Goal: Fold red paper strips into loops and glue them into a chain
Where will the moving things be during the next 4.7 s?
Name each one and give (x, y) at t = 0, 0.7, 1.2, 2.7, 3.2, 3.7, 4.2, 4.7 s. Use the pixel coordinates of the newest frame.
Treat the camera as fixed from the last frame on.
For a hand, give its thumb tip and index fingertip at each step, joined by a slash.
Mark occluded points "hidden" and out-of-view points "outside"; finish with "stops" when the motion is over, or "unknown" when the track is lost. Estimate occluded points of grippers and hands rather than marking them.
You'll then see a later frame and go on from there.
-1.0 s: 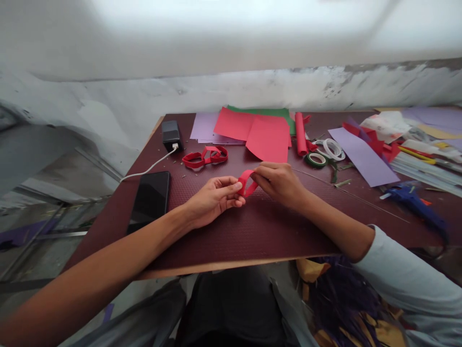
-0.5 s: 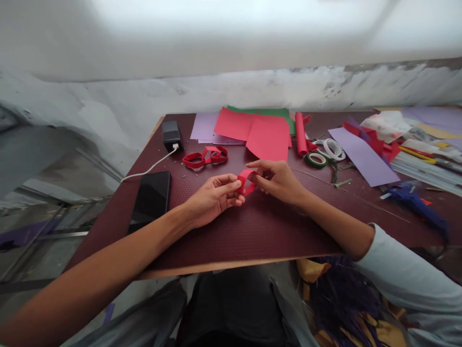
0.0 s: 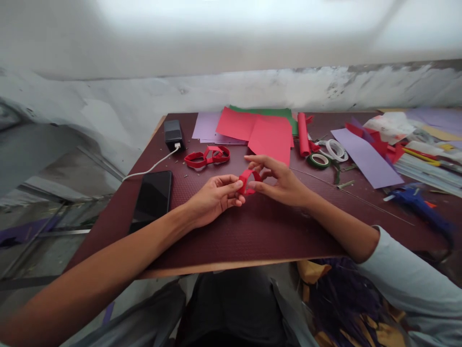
red paper strip: (248, 182) (252, 195) (249, 194) (230, 226) (231, 228) (230, 227) (231, 229) (232, 230)
left hand: (250, 183)/(242, 187) (250, 187)/(248, 182) (246, 184)/(244, 180) (240, 187)/(240, 193) (239, 188)/(240, 194) (239, 187)/(241, 193) (239, 188)/(240, 195) (238, 189)/(239, 197)
right hand: (249, 184)/(243, 164) (251, 180)/(249, 183) (259, 172)/(257, 145) (248, 189)/(244, 193) (250, 188)/(245, 192) (250, 188)/(248, 190) (249, 187)/(245, 190) (247, 189)/(244, 192)

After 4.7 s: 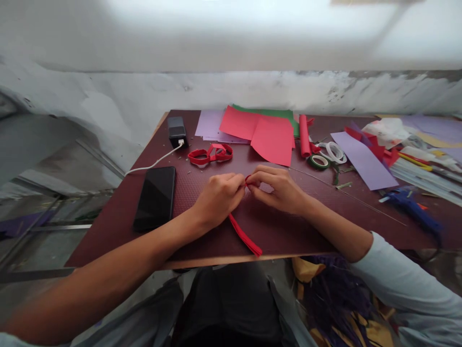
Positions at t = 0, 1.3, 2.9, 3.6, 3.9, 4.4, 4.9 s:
red paper strip: (235, 226) (233, 224) (230, 220) (223, 214) stops
blue hot glue gun: (408, 204) (408, 204) (408, 169) (271, 169) stops
left hand: (241, 186)/(242, 194) (238, 187)/(239, 192) (233, 187)/(238, 191) (226, 182)/(229, 185) (226, 181)/(231, 183) stops
right hand: (250, 187)/(247, 189) (251, 187)/(250, 186) (398, 182)/(390, 172) (271, 180)/(272, 185) (268, 182)/(275, 189) stops

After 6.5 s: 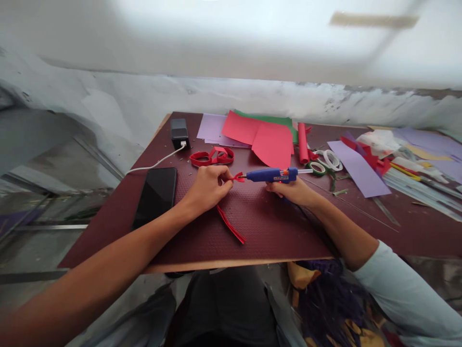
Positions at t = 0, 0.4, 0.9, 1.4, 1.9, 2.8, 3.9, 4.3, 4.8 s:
right hand: (265, 187)/(272, 187) (265, 187)/(273, 188) (266, 188)/(275, 189) (267, 188)/(275, 190) (274, 185)/(283, 187) (271, 193)/(284, 193) stops

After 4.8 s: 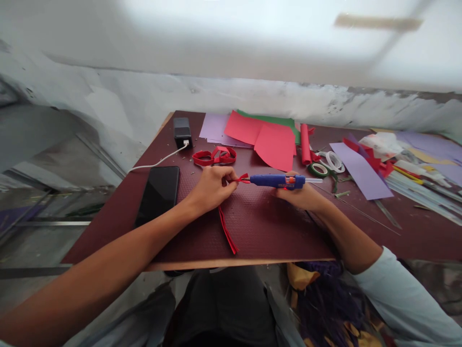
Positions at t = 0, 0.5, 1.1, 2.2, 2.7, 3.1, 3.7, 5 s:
blue hot glue gun: (278, 181) (279, 180) (280, 180) (280, 180) (280, 179) (281, 179) (282, 177) (290, 178)
right hand: (273, 194)/(285, 193) (273, 191)/(286, 191) (272, 192)/(284, 193) (266, 189)/(282, 194) (268, 187)/(277, 191) (270, 186)/(277, 187) (270, 184)/(281, 190) (275, 182)/(297, 190)

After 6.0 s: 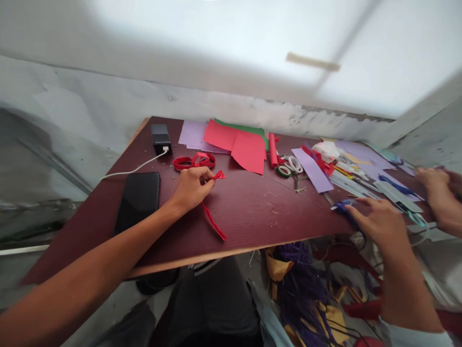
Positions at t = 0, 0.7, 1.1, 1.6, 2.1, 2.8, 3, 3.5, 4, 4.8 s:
red paper strip: (208, 214) (226, 190) (223, 187) (225, 189) (227, 190) (227, 193) (226, 194) (226, 195) (226, 198) (226, 204)
left hand: (214, 180)/(216, 183) (212, 181)/(215, 185) (211, 182)/(212, 186) (213, 182)/(215, 187) (215, 185)/(217, 189) (216, 185)/(219, 190) (216, 185)/(219, 189) (220, 186)/(225, 184) (220, 184)/(224, 186) (221, 189)/(225, 191)
right hand: (337, 203)/(347, 206) (240, 186)/(245, 187) (238, 164)/(236, 167) (229, 174)/(226, 173) (230, 180)/(227, 179) (229, 183)/(228, 184) (229, 183)/(230, 186) (229, 182)/(235, 185) (226, 190)/(225, 179) (227, 190)/(227, 190)

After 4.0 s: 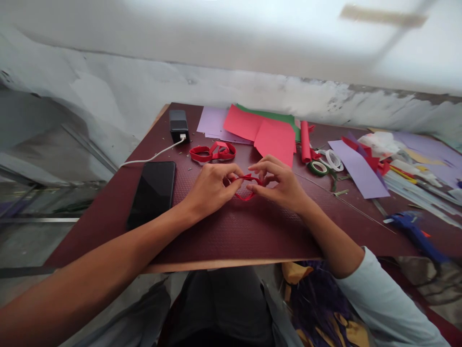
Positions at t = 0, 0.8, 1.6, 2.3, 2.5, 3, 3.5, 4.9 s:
left hand: (241, 179)/(245, 181) (241, 184)/(246, 188) (240, 186)/(245, 188) (241, 185)/(245, 189) (243, 185)/(246, 190) (245, 187)/(245, 193) (241, 186)/(246, 191) (256, 190)/(249, 170)
right hand: (247, 187)/(247, 174) (248, 186)/(248, 186) (250, 186)/(249, 187) (247, 186)/(248, 186) (245, 189)/(250, 186) (244, 193)/(250, 187) (250, 188)/(251, 192) (258, 183)/(247, 178)

